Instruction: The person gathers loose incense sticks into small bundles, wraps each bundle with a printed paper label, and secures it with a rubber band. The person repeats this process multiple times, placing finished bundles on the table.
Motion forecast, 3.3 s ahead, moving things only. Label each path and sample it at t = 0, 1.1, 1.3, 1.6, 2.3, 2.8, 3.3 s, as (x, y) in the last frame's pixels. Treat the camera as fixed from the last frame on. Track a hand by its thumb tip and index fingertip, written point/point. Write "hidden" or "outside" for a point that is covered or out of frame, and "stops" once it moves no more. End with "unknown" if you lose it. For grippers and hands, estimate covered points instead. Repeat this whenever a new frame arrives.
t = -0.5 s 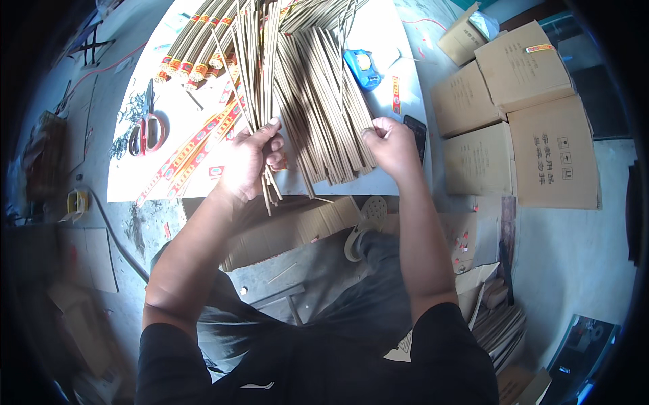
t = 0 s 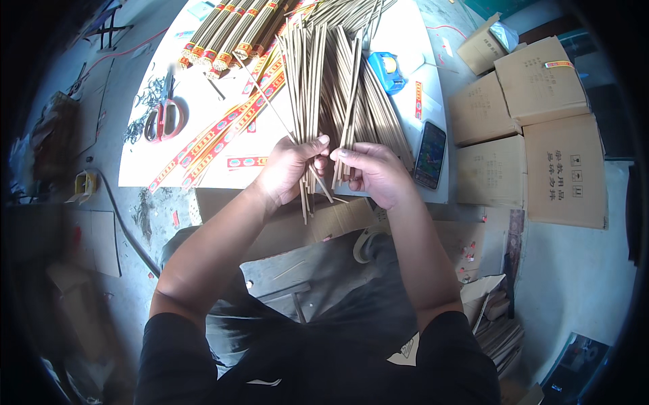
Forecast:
large bunch of incense sticks: (305, 106) (313, 113) (314, 111) (317, 113) stops
small bunch of incense sticks: (349, 106) (344, 114) (359, 112) (347, 120) (352, 124) hidden hidden
left hand: (325, 136)/(328, 147) (324, 160)/(328, 144) (321, 158)/(330, 151) (323, 159)/(332, 159) (334, 157)/(338, 155) (334, 158)/(336, 156) (327, 156)/(334, 157)
right hand: (341, 152)/(332, 156) (336, 168)/(327, 169) (342, 174)/(334, 172) (336, 181)/(331, 178) (334, 173)/(336, 181) (336, 167)/(341, 187) (333, 167)/(343, 181)

